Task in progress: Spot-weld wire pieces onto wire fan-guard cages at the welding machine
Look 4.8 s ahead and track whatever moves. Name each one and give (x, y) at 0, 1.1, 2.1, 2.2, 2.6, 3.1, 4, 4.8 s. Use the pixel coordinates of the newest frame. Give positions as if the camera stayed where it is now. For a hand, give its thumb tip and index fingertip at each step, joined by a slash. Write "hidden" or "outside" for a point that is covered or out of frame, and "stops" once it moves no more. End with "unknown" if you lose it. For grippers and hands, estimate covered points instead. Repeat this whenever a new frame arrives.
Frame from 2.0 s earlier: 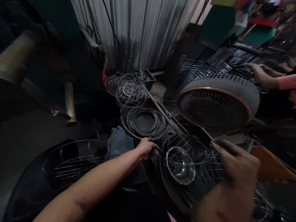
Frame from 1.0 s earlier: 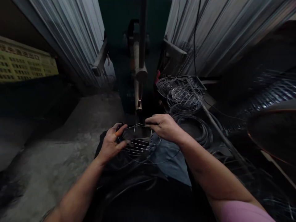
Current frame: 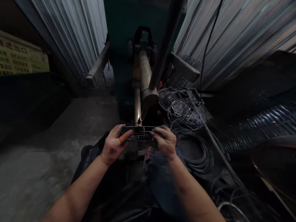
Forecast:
round wire guard cage: (140, 133) (139, 125) (138, 126) (138, 126) (138, 127) (141, 125) (142, 129) (140, 127)
left hand: (126, 140)/(131, 131) (126, 131)/(128, 122) (126, 131)/(127, 121) (127, 132)/(128, 122) (126, 138)/(118, 127) (149, 134)/(142, 130) (140, 131)/(139, 130) (131, 123)/(137, 126)
right hand: (152, 132)/(152, 132) (149, 121)/(150, 123) (149, 121)/(150, 122) (149, 121)/(150, 122) (158, 124)/(161, 119) (159, 135)/(160, 132) (153, 132)/(150, 132) (150, 128)/(147, 130)

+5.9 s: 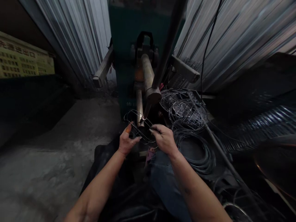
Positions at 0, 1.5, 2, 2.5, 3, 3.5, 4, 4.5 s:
right hand: (152, 130)/(149, 131) (151, 126)/(148, 127) (159, 145)/(159, 139) (158, 144)/(156, 143) (148, 127)/(146, 129) (148, 128)/(147, 126) (154, 138)/(151, 138) (147, 125)/(146, 126)

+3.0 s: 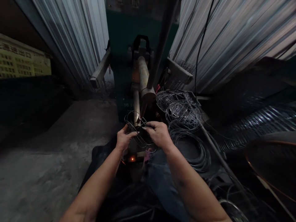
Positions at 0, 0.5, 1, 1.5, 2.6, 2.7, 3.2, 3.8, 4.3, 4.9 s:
round wire guard cage: (140, 128) (138, 129) (139, 131) (137, 127) (140, 130) (140, 129) (141, 130) (132, 139) (131, 140) (131, 137)
left hand: (138, 132)/(134, 125) (136, 131)/(134, 125) (135, 131)/(133, 130) (133, 126)/(132, 129) (133, 127)/(132, 129) (133, 127)/(132, 129) (133, 127)/(132, 129) (124, 141)/(130, 145) (119, 142)/(127, 146) (124, 137)/(128, 141)
right hand: (145, 126)/(142, 128) (145, 127)/(143, 125) (150, 137)/(147, 137) (144, 124)/(143, 125) (156, 143)/(153, 141) (155, 143)/(152, 142) (156, 145)/(154, 143) (163, 161)/(161, 156) (160, 159)/(157, 159) (145, 144)/(143, 144)

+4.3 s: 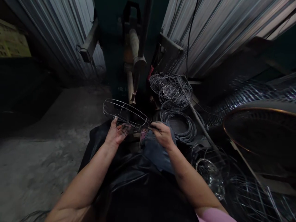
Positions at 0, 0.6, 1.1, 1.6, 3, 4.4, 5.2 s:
round wire guard cage: (126, 115) (126, 112) (131, 105) (133, 106) (137, 109) (132, 104) (132, 105)
left hand: (116, 119)/(123, 122) (119, 115)/(124, 119) (123, 107)/(127, 111) (129, 114)/(124, 112) (138, 120)/(130, 109) (133, 111)/(128, 104) (132, 108)/(129, 106)
right hand: (152, 127)/(150, 128) (139, 115)/(137, 115) (141, 103)/(140, 104) (140, 101)/(140, 103) (147, 115)/(145, 114) (146, 107)/(146, 105) (141, 100)/(141, 97)

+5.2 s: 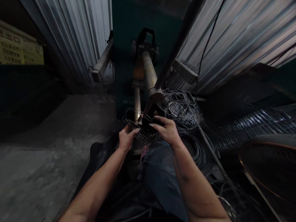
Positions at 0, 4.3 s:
round wire guard cage: (140, 126) outside
right hand: (152, 124)/(152, 120) outside

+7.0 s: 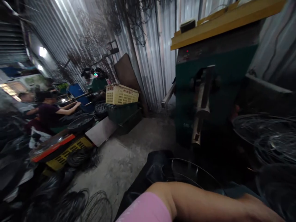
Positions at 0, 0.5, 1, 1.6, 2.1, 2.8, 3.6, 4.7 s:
round wire guard cage: (195, 179) (195, 179) (194, 185) (196, 183) (200, 160) (200, 149) (199, 147) (196, 147)

